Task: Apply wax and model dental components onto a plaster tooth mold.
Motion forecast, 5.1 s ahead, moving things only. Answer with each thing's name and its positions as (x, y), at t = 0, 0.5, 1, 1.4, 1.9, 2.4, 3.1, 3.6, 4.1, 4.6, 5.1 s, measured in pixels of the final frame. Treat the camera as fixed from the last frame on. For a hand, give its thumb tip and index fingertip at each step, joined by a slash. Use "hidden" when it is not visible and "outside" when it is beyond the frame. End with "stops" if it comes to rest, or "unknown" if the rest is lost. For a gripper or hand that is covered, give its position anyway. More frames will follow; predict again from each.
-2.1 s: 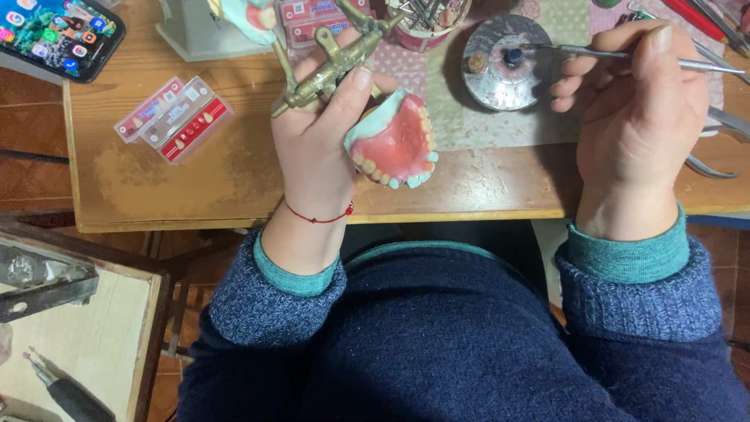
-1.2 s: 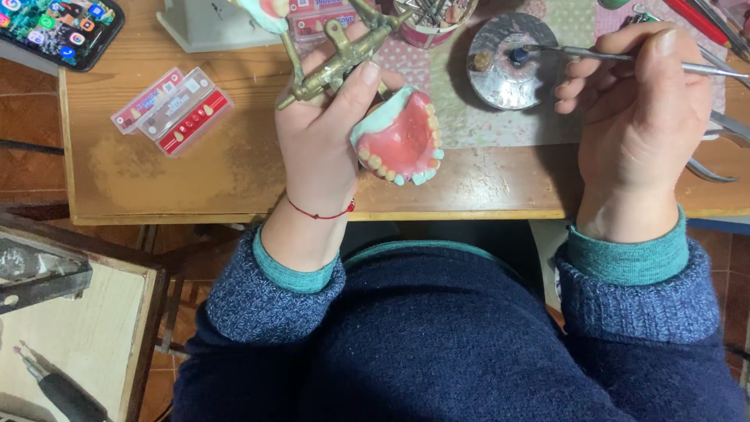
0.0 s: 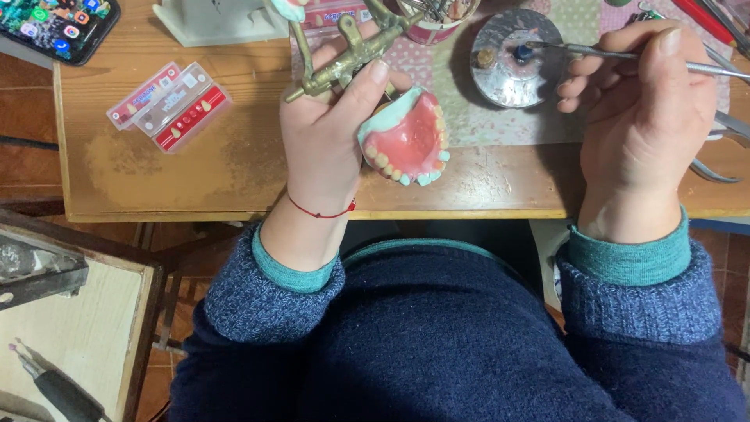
double-ended metal wax spatula: (645, 57) (650, 68) (546, 144) (536, 154) (538, 150) (540, 158) (532, 153) (531, 143) (518, 167) (510, 172) (511, 174)
left hand: (377, 71)/(373, 29) (381, 71)/(384, 45) (377, 73)/(387, 65) (378, 74)/(388, 70) (378, 75)/(387, 74) (375, 73)/(387, 67) (378, 77)/(386, 81) (378, 75)/(391, 83) (379, 73)/(389, 80) (379, 77)/(385, 72) (382, 76)/(384, 75)
right hand: (672, 60)/(619, 73) (664, 73)/(611, 85) (551, 154)/(518, 146) (547, 167)/(516, 156) (549, 163)/(521, 156) (547, 173)/(521, 160) (551, 170)/(519, 155) (547, 163)/(522, 150) (526, 188)/(502, 163) (506, 190)/(492, 165) (501, 191)/(493, 168)

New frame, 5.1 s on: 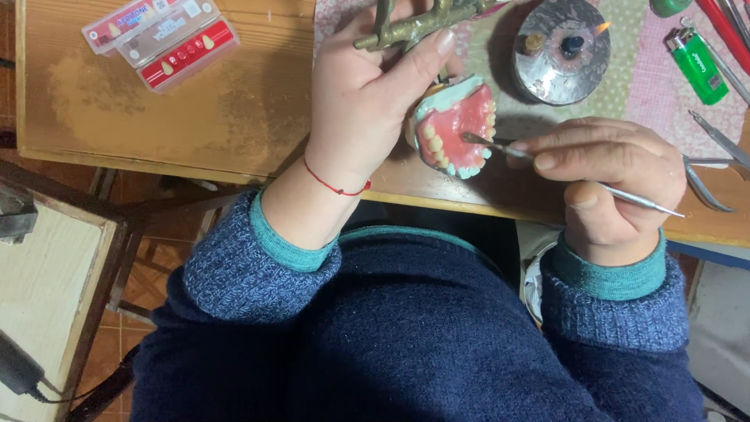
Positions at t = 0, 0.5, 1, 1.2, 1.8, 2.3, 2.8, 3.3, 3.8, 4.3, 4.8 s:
brass articulator with plaster dental casts and wax dentures: (444, 104) (445, 105) (435, 97) (433, 94) (434, 95) (437, 95) stops
double-ended metal wax spatula: (574, 173) (577, 180) (700, 89) (687, 84) (681, 83) (687, 84) (680, 84) (680, 85) (679, 85) (577, 178) (560, 174)
left hand: (444, 41)/(443, 41) (447, 38)/(444, 35) (430, 36)/(443, 46) (424, 31)/(438, 38) (426, 29)/(443, 31) (428, 32)/(445, 18) (426, 32)/(439, 11) (430, 31)/(444, 7) (431, 31)/(441, 9) (430, 35)/(436, 19) (432, 39)/(436, 32)
right hand: (568, 190)/(546, 164) (574, 196)/(551, 171) (689, 113)/(637, 108) (710, 90)/(657, 86) (715, 88)/(657, 91) (714, 88)/(660, 91) (712, 90)/(659, 92) (715, 90)/(656, 93) (711, 89)/(654, 93) (579, 192)/(550, 174) (554, 193)/(536, 166)

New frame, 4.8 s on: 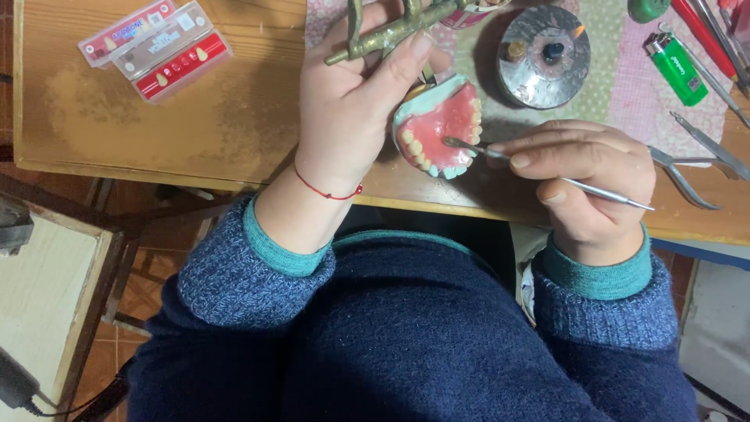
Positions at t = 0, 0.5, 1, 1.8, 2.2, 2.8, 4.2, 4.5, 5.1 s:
brass articulator with plaster dental casts and wax dentures: (428, 104) (428, 105) (429, 107) (431, 110) (433, 109) (433, 109) (357, 1) outside outside
double-ended metal wax spatula: (548, 173) (546, 176) (543, 174) (548, 178) (538, 175) (543, 172) (673, 108) (645, 104) (630, 77)
left hand: (421, 46)/(425, 39) (422, 47)/(424, 34) (428, 49)/(431, 49) (430, 50)/(435, 45) (433, 48)/(434, 54) (433, 50)/(431, 58) (380, 14)/outside (378, 11)/outside outside
right hand: (542, 192)/(526, 167) (534, 194)/(521, 169) (532, 191)/(521, 166) (537, 193)/(525, 170) (525, 187)/(516, 166) (530, 187)/(520, 168) (645, 102)/(650, 94) (621, 119)/(638, 96) outside

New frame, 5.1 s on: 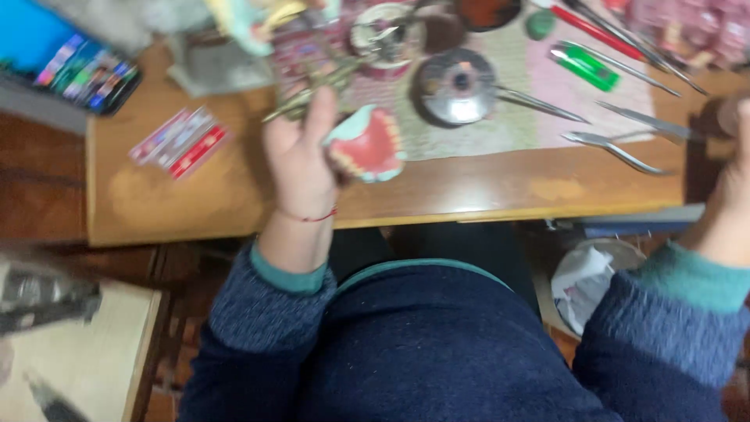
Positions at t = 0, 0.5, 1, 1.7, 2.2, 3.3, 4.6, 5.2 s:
brass articulator with plaster dental casts and wax dentures: (328, 91) (374, 137) (371, 146) (367, 148) (368, 148) (350, 149) (348, 139) (357, 133)
translucent plastic alcohol torch bottle: (734, 117) (454, 172) (453, 168) (462, 165) (458, 189) (452, 166) (444, 196) (453, 170)
left hand: (316, 91)/(320, 68) (358, 98)/(359, 99) (361, 104)/(365, 87) (352, 101)/(363, 101) (352, 101)/(359, 103) (329, 105)/(351, 77) (317, 96)/(333, 69) (324, 92)/(332, 72)
right hand: (736, 122)/(732, 118) (452, 214)/(456, 148) (446, 201)/(456, 145) (458, 201)/(466, 145) (455, 224)/(460, 167) (449, 205)/(457, 145) (437, 240)/(450, 172) (442, 214)/(465, 142)

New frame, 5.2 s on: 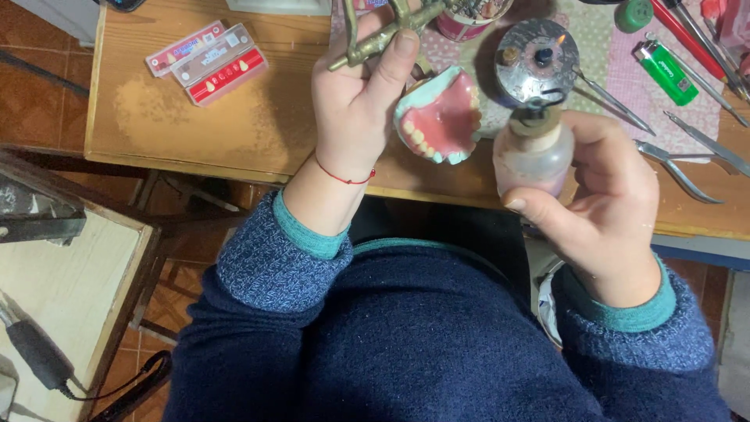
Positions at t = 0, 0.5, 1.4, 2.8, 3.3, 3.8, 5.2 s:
brass articulator with plaster dental casts and wax dentures: (424, 94) (425, 101) (417, 99) (408, 71) (405, 64) (439, 72) (434, 132)
translucent plastic alcohol torch bottle: (533, 152) (532, 157) (507, 182) hidden hidden hidden hidden
left hand: (403, 39)/(411, 19) (410, 50)/(400, 59) (394, 44)/(401, 21) (403, 49)/(409, 13) (414, 68)/(410, 53) (443, 77)/(426, 37) (415, 157)/(404, 70)
right hand: (508, 199)/(547, 125) (511, 198)/(546, 132) (491, 218)/(519, 157) unknown

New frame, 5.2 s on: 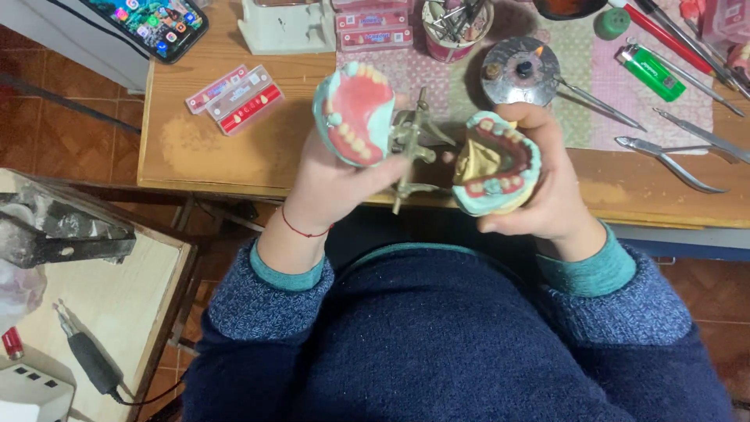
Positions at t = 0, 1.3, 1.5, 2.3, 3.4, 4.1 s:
brass articulator with plaster dental casts and wax dentures: (420, 147) (426, 136) (424, 131) (438, 138) (427, 158) (431, 156)
thin metal dental carving tool: (691, 79) (691, 79) (691, 79) hidden (566, 199) (558, 207)
left hand: (403, 169)/(389, 96) (439, 175)/(408, 95) (430, 177)/(406, 93) (437, 195)/(405, 131) (420, 210)/(401, 142) (424, 205)/(405, 140)
right hand: (486, 229)/(500, 116) (444, 193)/(451, 115) (528, 165)/(541, 134) (718, 147)/(722, 119) (490, 168)/(511, 167) (484, 165)/(504, 168)

